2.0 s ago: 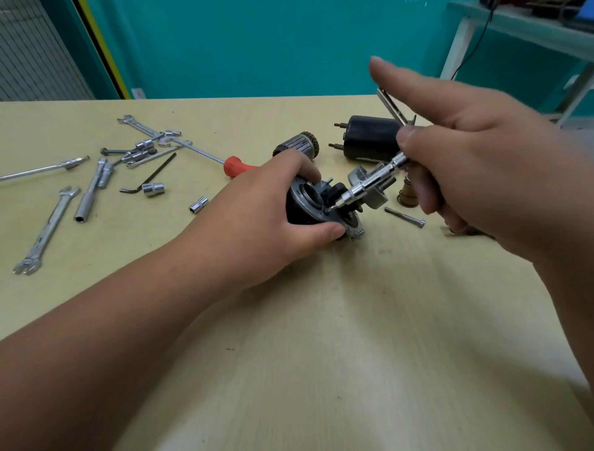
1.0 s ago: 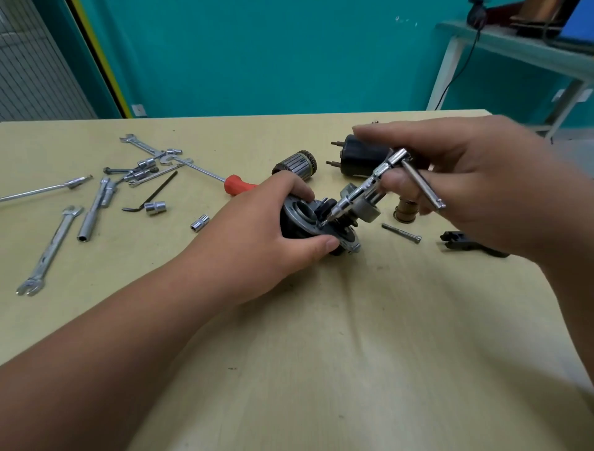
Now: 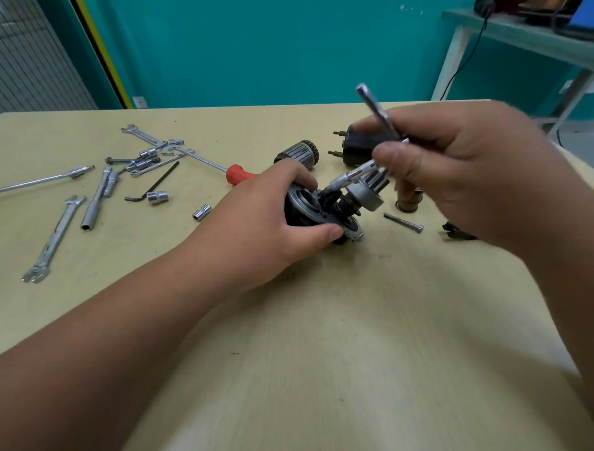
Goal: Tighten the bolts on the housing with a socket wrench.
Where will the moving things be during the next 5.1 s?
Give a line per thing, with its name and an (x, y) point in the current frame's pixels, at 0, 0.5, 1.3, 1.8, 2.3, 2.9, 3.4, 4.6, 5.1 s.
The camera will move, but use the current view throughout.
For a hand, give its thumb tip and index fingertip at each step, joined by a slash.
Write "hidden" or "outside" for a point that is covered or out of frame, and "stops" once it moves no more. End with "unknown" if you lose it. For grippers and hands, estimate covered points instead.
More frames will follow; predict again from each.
chrome T-handle socket wrench: (368, 168) (390, 156) (376, 178) (384, 182) (373, 182) (388, 189) (398, 160) (368, 191) (374, 186)
right hand: (372, 151)/(348, 127) (415, 105)/(394, 145) (387, 154)/(368, 172) (391, 137)/(369, 153) (378, 151)/(351, 156) (383, 145)/(382, 83) (406, 131)/(396, 109) (380, 178)/(358, 174) (370, 159)/(359, 111)

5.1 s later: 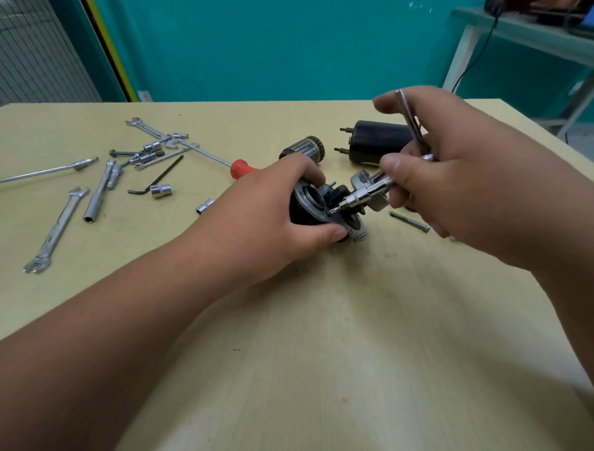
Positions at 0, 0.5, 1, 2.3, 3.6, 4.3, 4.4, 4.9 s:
chrome T-handle socket wrench: (382, 183) (395, 188) (380, 187) (383, 192) (382, 185) (373, 185) stops
right hand: (379, 155)/(369, 106) (379, 144)/(380, 141) (365, 151)/(370, 153) (398, 180)/(358, 189) (379, 152)/(366, 140) (374, 165)/(360, 162) (374, 163)/(361, 162) (372, 168)/(358, 171)

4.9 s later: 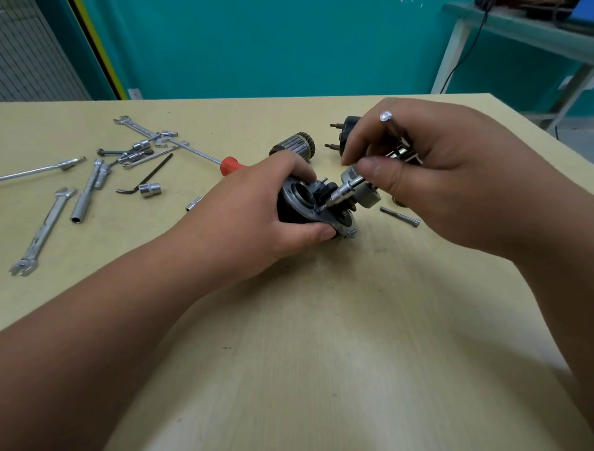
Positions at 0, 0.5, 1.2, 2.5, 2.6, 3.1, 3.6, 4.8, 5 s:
chrome T-handle socket wrench: (357, 179) (366, 182) (373, 177) (376, 149) (375, 149) (363, 169) (362, 185) (376, 179) (386, 182)
left hand: (338, 231)/(320, 181) (339, 236)/(324, 181) (343, 231)/(321, 182) (332, 217)/(311, 176) (332, 218)/(312, 174) (336, 222)/(316, 175) (340, 228)/(321, 179) stops
right hand: (358, 162)/(344, 166) (356, 155)/(358, 154) (382, 149)/(372, 70) (390, 175)/(347, 103) (373, 162)/(351, 103) (367, 140)/(350, 156) (363, 141)/(339, 146) (389, 112)/(346, 109) (393, 120)/(359, 102)

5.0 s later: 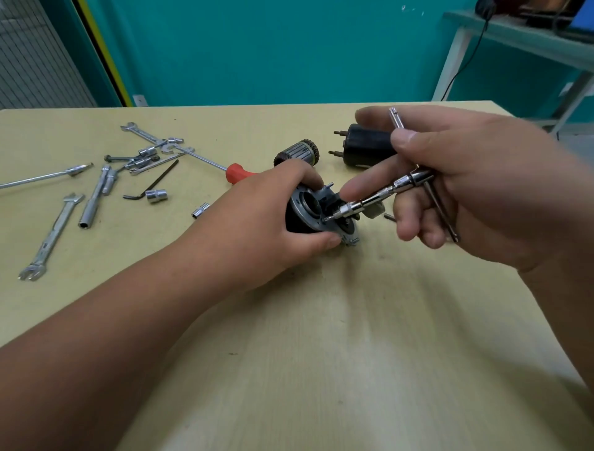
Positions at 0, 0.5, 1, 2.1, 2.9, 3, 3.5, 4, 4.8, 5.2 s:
chrome T-handle socket wrench: (391, 190) (386, 179) (379, 155) (367, 180) (375, 180) (375, 180) (378, 177) (388, 168) (380, 184) (381, 190)
left hand: (347, 239)/(329, 189) (344, 235)/(325, 187) (339, 228)/(319, 184) (337, 227)/(319, 181) (342, 233)/(323, 184) (341, 233)/(323, 182) (348, 233)/(326, 171) (349, 237)/(324, 184) stops
right hand: (398, 130)/(364, 112) (391, 145)/(351, 117) (414, 163)/(347, 126) (370, 145)/(360, 163) (374, 138)/(346, 152) (375, 136)/(348, 153) (379, 134)/(354, 153) (394, 121)/(368, 140) (375, 141)/(359, 165) (377, 151)/(367, 172)

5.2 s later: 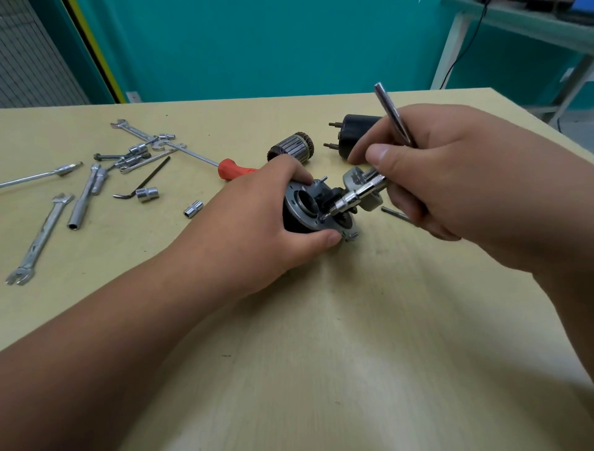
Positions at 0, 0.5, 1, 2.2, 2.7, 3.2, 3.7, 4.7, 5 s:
chrome T-handle socket wrench: (376, 182) (377, 179) (376, 172) (370, 161) stops
left hand: (346, 236)/(320, 181) (346, 236)/(319, 183) (339, 227)/(314, 182) (338, 231)/(316, 182) (337, 225)/(315, 179) stops
right hand: (371, 141)/(362, 164) (359, 122)/(383, 170) (367, 116)/(369, 164) (383, 139)/(356, 125) (377, 122)/(364, 103) (383, 141)/(359, 123) (377, 133)/(353, 118) (376, 129)/(347, 108) (370, 131)/(371, 145)

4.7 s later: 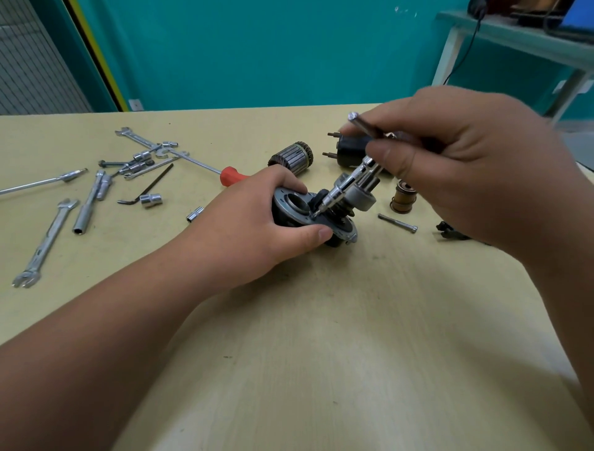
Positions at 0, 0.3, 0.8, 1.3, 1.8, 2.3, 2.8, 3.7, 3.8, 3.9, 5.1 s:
chrome T-handle socket wrench: (364, 166) (363, 170) (360, 168) (358, 159) (371, 171) (376, 170) (372, 160) (366, 161) (366, 161) (365, 159) (379, 169)
right hand: (372, 142)/(344, 122) (366, 144)/(367, 157) (366, 141)/(369, 149) (392, 153)/(361, 148) (402, 143)/(387, 163) (399, 164)/(380, 161) (386, 146)/(371, 140) (396, 139)/(368, 133) (408, 130)/(369, 132) (411, 118)/(372, 133) (385, 167)/(371, 142)

